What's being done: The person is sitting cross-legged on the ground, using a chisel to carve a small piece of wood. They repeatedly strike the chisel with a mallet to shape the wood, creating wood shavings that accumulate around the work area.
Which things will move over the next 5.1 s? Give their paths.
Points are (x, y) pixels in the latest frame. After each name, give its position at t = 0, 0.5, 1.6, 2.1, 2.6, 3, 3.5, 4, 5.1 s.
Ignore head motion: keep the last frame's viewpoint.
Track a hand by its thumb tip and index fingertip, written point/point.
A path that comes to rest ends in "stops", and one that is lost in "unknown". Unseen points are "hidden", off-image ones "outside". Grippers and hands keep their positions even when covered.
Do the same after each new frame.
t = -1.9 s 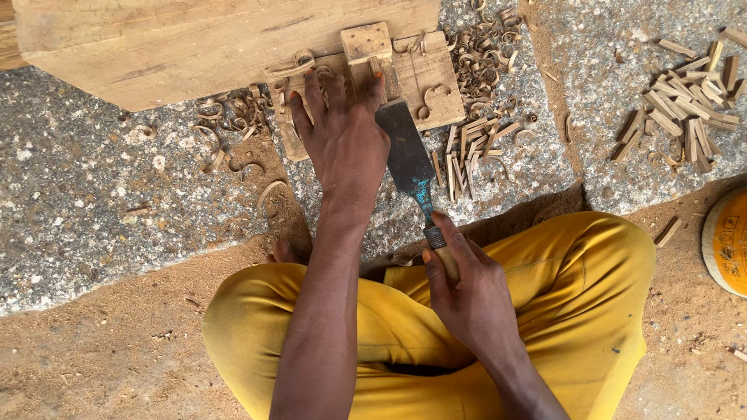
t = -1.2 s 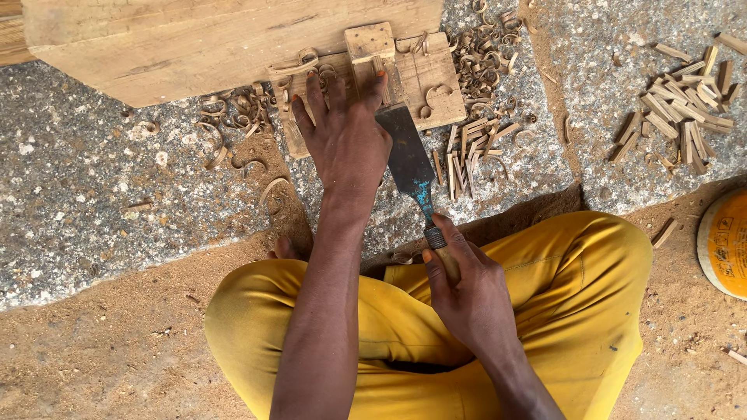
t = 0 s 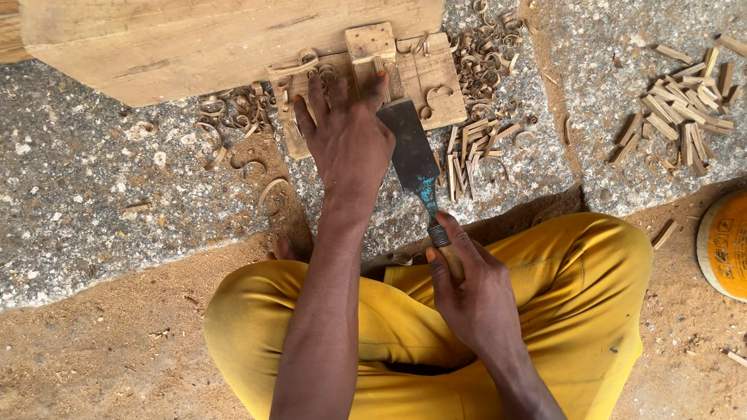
wide chisel with wooden handle: (425, 187) (425, 188) (424, 186) (423, 185) (411, 171) (401, 153) (388, 143) (450, 171) (415, 182)
left hand: (366, 122)/(378, 82) (368, 121)/(380, 79) (365, 121)/(377, 82) (363, 121)/(374, 78) (482, 188)/(509, 184) (473, 163)/(479, 172) (463, 110)/(470, 112) (341, 106)/(356, 83) (376, 149)/(394, 105)
right hand: (430, 255)/(440, 211) (431, 257)/(440, 213) (431, 251)/(437, 209) (432, 246)/(437, 206) (424, 246)/(427, 223) (413, 231)/(424, 203) (396, 194)/(397, 156) (450, 236)/(462, 197) (415, 243)/(424, 201)

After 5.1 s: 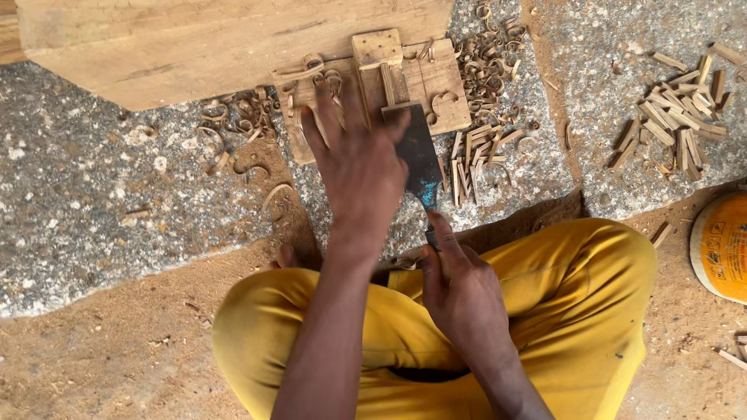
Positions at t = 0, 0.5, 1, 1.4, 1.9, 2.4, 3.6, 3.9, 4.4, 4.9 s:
wide chisel with wooden handle: (427, 191) (421, 172) (421, 189) (419, 167) (411, 150) (443, 201) (444, 153) (469, 200) (469, 198) (472, 195)
left hand: (386, 157)/(405, 113) (374, 148)/(404, 102) (402, 183)/(411, 137) (403, 170)/(407, 124) (386, 153)/(398, 111) (374, 147)/(382, 105) (383, 135)/(383, 95) (383, 134)/(398, 99) (380, 103)/(393, 84) (377, 91)/(390, 74)
right hand: (427, 253)/(437, 211) (419, 227)/(424, 187) (424, 253)/(431, 210) (416, 233)/(422, 192) (413, 207)/(411, 161) (444, 264)/(455, 225) (449, 217)/(449, 180) (467, 257)/(479, 224) (468, 256)/(478, 222) (472, 254)/(480, 221)

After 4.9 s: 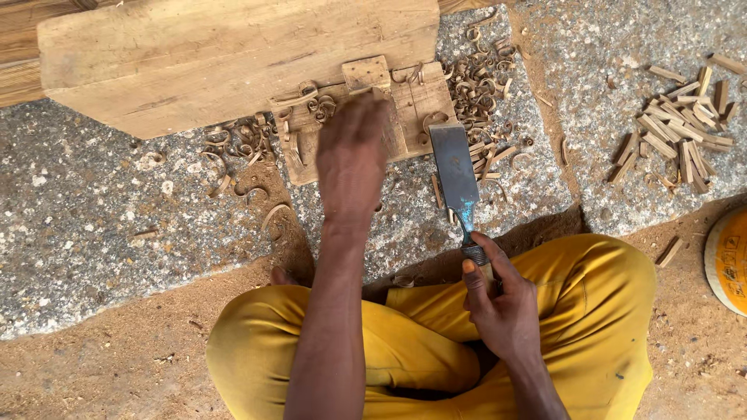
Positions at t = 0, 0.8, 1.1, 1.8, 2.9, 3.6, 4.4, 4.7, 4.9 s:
wide chisel with wooden handle: (465, 211) (461, 210) (462, 209) (463, 207) (456, 212) (456, 212) (432, 221) (425, 215) (419, 212)
small wooden stick: hidden (376, 100) (391, 112) (372, 98) stops
left hand: (370, 116)/(381, 100) (366, 134)/(367, 108) (388, 138)/(391, 120) (375, 125)/(373, 109) (364, 147)/(368, 113) (365, 152)/(375, 118) (367, 159)/(378, 120) (368, 161)/(378, 118) (374, 158)/(377, 117)
right hand: (465, 269)/(474, 237) (463, 267)/(471, 237) (465, 265)/(471, 235) (465, 264)/(474, 234) (461, 268)/(467, 239) (462, 268)/(468, 239) (438, 284)/(449, 247) (429, 282)/(444, 232) (425, 282)/(438, 231)

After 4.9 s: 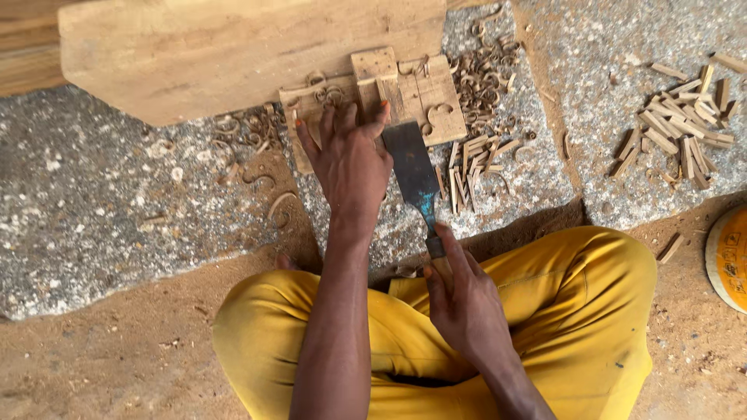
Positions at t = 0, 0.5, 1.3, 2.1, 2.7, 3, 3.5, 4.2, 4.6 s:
wide chisel with wooden handle: (424, 203) (418, 203) (419, 203) (417, 201) (416, 200) (414, 202) (403, 173) (441, 185) (441, 201)
left hand: (379, 150)/(383, 109) (375, 144)/(382, 112) (371, 142)/(382, 109) (371, 141)/(381, 109) (371, 142)/(380, 109) (370, 139)/(384, 109) (469, 180)/(503, 167) (341, 121)/(356, 90) (392, 123)/(372, 93)
right hand: (429, 272)/(442, 222) (422, 269)/(436, 227) (423, 269)/(435, 229) (422, 268)/(433, 228) (422, 268)/(432, 228) (419, 265)/(428, 220) (412, 246)/(419, 210) (439, 258)/(452, 211) (445, 266)/(460, 227)

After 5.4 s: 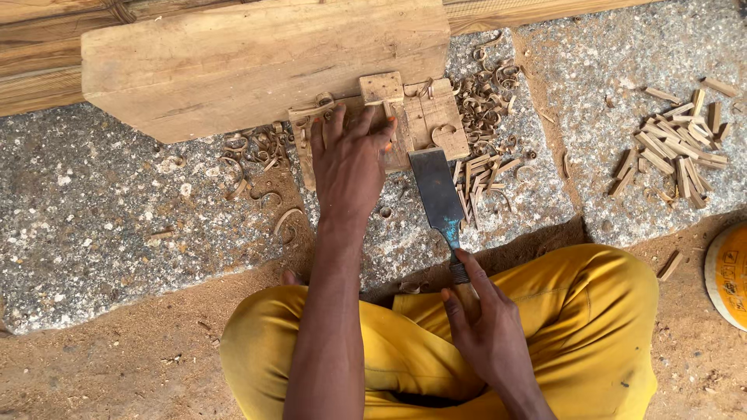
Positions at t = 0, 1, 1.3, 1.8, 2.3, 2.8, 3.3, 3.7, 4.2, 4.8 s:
wide chisel with wooden handle: (449, 228) (424, 217) (421, 221) (423, 220) (421, 218) (419, 215) (408, 195) (406, 172) (450, 215) (443, 221)
left hand: (369, 150)/(393, 129) (371, 162)/(391, 129) (371, 162)/(391, 130) (372, 161)/(389, 131) (373, 161)/(388, 132) (385, 171)/(396, 145) (407, 173)/(410, 151) (375, 164)/(385, 129) (378, 152)/(398, 128) (384, 152)/(395, 130)
right hand: (446, 295)/(461, 251) (429, 283)/(438, 235) (428, 286)/(438, 239) (425, 283)/(435, 239) (426, 286)/(434, 239) (423, 278)/(431, 233) (411, 249)/(414, 211) (411, 227)/(417, 192) (448, 273)/(458, 241) (444, 287)/(454, 243)

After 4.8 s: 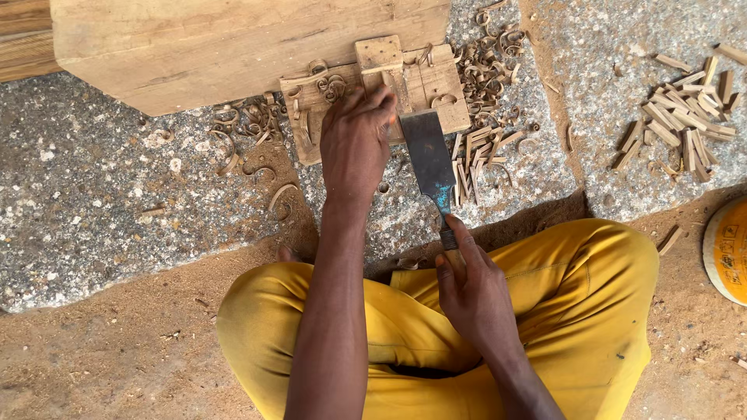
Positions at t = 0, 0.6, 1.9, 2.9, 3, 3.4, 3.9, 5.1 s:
wide chisel with wooden handle: (441, 195) (435, 196) (408, 149) (447, 194) (447, 194) (445, 195) (432, 192) (406, 146)
left hand: (382, 124)/(394, 100) (378, 135)/(394, 99) (413, 145)/(424, 118) (386, 121)/(395, 102) (383, 127)/(393, 101) (391, 132)/(394, 102) (377, 131)/(393, 104) (397, 138)/(407, 113)
right hand: (441, 262)/(452, 218) (436, 257)/(446, 221) (413, 208)/(412, 184) (445, 256)/(457, 214) (446, 261)/(460, 217) (444, 260)/(457, 217) (436, 257)/(447, 215) (409, 204)/(410, 164)

